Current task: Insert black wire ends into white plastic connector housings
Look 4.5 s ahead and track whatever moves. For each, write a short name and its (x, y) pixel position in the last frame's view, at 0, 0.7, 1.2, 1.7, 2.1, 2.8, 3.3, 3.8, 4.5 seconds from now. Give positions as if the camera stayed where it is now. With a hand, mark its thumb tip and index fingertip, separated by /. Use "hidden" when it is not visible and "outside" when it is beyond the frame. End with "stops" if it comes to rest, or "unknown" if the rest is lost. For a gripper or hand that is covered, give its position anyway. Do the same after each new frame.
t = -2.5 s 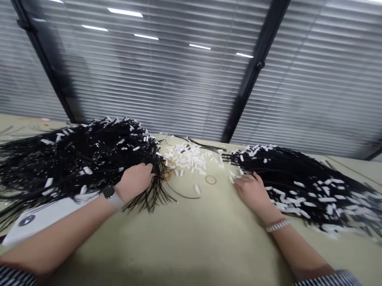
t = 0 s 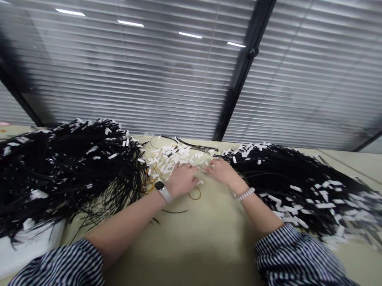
heap of small white connector housings: (174, 156) (179, 168) (181, 167) stops
black wire harness with white connectors: hidden hidden (176, 144) (180, 150) (177, 152) (182, 138) (191, 130) (208, 131) (202, 142)
left hand: (197, 176)/(195, 171) (174, 155)/(172, 149) (174, 152)/(173, 148) (175, 147)/(174, 144) (175, 142)/(174, 139) (179, 126)/(177, 125) (179, 117)/(180, 115) (178, 148)/(178, 145) (173, 150)/(171, 147)
right hand: (204, 169)/(207, 168) (187, 161)/(187, 152) (188, 158)/(187, 155) (186, 151)/(186, 147) (181, 154)/(181, 152) (189, 142)/(188, 142) (188, 133)/(187, 133) (213, 127)/(211, 127) (218, 132)/(219, 132)

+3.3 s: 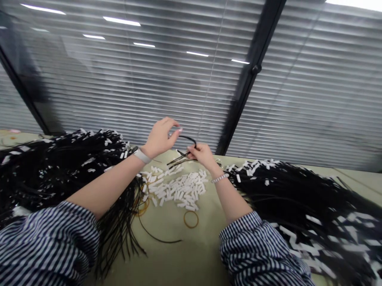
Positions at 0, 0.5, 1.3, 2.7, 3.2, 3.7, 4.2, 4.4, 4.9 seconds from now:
heap of small white connector housings: (179, 188) (179, 188) (179, 188) (179, 189) (178, 189) (173, 202) (165, 195) (169, 196) (169, 196)
black wire harness with white connectors: (192, 145) (211, 145) (204, 156) (200, 158) stops
left hand: (179, 133)/(180, 130) (178, 163)/(178, 159) (172, 164)/(172, 161) (171, 151)/(170, 148) (173, 171)/(174, 168) unknown
right hand: (189, 147)/(187, 148) (216, 142)/(214, 142) (221, 147)/(222, 147) (175, 172)/(173, 167) (182, 168)/(181, 166) (183, 190)/(183, 177) (181, 199)/(184, 180) (184, 198)/(185, 182) (185, 199)/(187, 185)

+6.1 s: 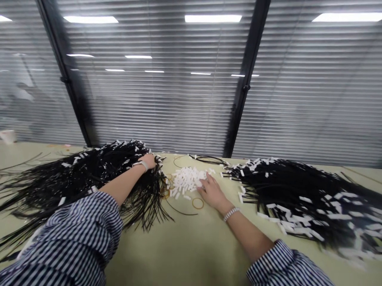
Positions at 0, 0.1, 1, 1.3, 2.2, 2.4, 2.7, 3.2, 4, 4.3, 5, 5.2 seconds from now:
black wire bundle with a white end: (145, 160) (155, 153) (195, 155) (217, 196) (226, 239) (229, 246) (222, 246) (216, 242) (213, 242) (211, 244) (208, 246) (204, 246)
small white connector housing: hidden hidden hidden hidden hidden hidden (185, 196) (195, 208) (192, 222) (190, 227) (189, 226) (187, 228)
left hand: (159, 160)/(157, 157) (158, 154)/(156, 152) (199, 129)/(200, 134) (195, 168)/(198, 169) (197, 234)/(198, 226) (193, 233)/(197, 222) (190, 235)/(193, 227) (191, 228)/(191, 233) (193, 234)/(191, 238) (193, 236)/(192, 240) (191, 235)/(190, 241) (192, 236)/(190, 244)
right hand: (199, 188)/(200, 181) (199, 188)/(200, 180) (186, 164)/(182, 156) (235, 201)/(224, 191) (245, 248)/(238, 236) (223, 212)/(220, 207) (184, 197)/(187, 196) (194, 211)/(191, 206) (192, 225)/(191, 213) (189, 226)/(187, 225) (190, 224)/(184, 224) (188, 227)/(182, 229)

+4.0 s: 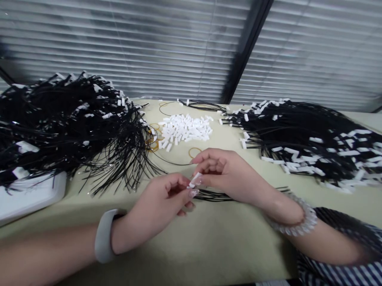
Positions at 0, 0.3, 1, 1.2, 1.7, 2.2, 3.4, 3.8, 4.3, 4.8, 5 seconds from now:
black wire bundle with a white end: (226, 197) (222, 199) (218, 201) (213, 202) (231, 207) (231, 210) (231, 208) (225, 207) (223, 207) (222, 207) (223, 211)
small white connector housing: (196, 178) (193, 184) (192, 183) (189, 186) (197, 190) (189, 177) (183, 170) (182, 169) (182, 169) (182, 169) (186, 172)
left hand: (196, 190)/(194, 195) (197, 193)/(195, 197) (195, 192)/(193, 199) (195, 193)/(193, 201) (197, 198)/(193, 212) (193, 186)/(192, 197) (189, 177)/(189, 188) (187, 176)/(188, 187) (186, 175)/(188, 186) (188, 175)/(188, 186) (191, 179)/(189, 193)
right hand: (196, 181)/(192, 167) (192, 184)/(189, 182) (194, 181)/(185, 183) (192, 185)/(182, 189) (175, 148)/(170, 151) (184, 161)/(189, 167) (244, 138)/(246, 127) (210, 166)/(215, 177) (211, 167)/(213, 177) (211, 171)/(210, 178) (207, 173)/(204, 177)

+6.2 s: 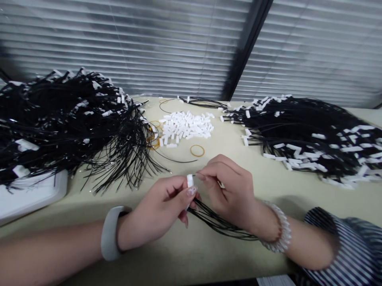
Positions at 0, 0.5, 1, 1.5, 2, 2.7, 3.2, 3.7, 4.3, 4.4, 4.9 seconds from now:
black wire bundle with a white end: (225, 227) (225, 227) (228, 211) (219, 205) (232, 203) (232, 196) (230, 209) (230, 210) (230, 209) (230, 206) (218, 196)
small white connector housing: (190, 180) (189, 177) (186, 170) (188, 171) (185, 168) (181, 165) (188, 173) (190, 175) (189, 172) (185, 168) (181, 166)
left hand: (200, 189)/(193, 205) (199, 184)/(194, 200) (193, 176)/(193, 188) (194, 178)/(191, 193) (192, 175)/(190, 188) (189, 169)/(187, 182) (196, 180)/(193, 194) (196, 182)/(195, 196) (196, 177)/(194, 192) (192, 173)/(192, 185) (188, 172)/(191, 181)
right hand: (206, 177)/(201, 182) (202, 171)/(197, 178) (208, 189)/(217, 198) (205, 185)/(213, 196) (247, 144)/(244, 146) (320, 106)/(308, 102) (219, 170)/(220, 181) (219, 169)/(215, 176) (214, 161)/(211, 162) (224, 151)/(222, 147) (211, 183)/(208, 191)

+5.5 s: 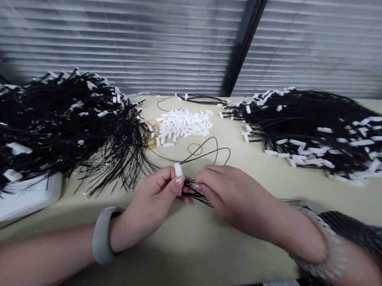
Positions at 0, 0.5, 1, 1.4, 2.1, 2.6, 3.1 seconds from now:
black wire bundle with a white end: (205, 197) (199, 197) (203, 202) (197, 197) (197, 192) (229, 194) (224, 202)
left hand: (185, 177)/(187, 188) (187, 177)/(187, 190) (189, 179)/(189, 193) (189, 178)/(186, 193) (188, 174)/(184, 190) (181, 169)/(183, 180) (186, 173)/(188, 185)
right hand: (202, 186)/(203, 195) (199, 193)/(201, 201) (201, 192)/(202, 204) (199, 192)/(204, 202) (206, 183)/(207, 192) (280, 116)/(270, 106) (215, 166)/(210, 171)

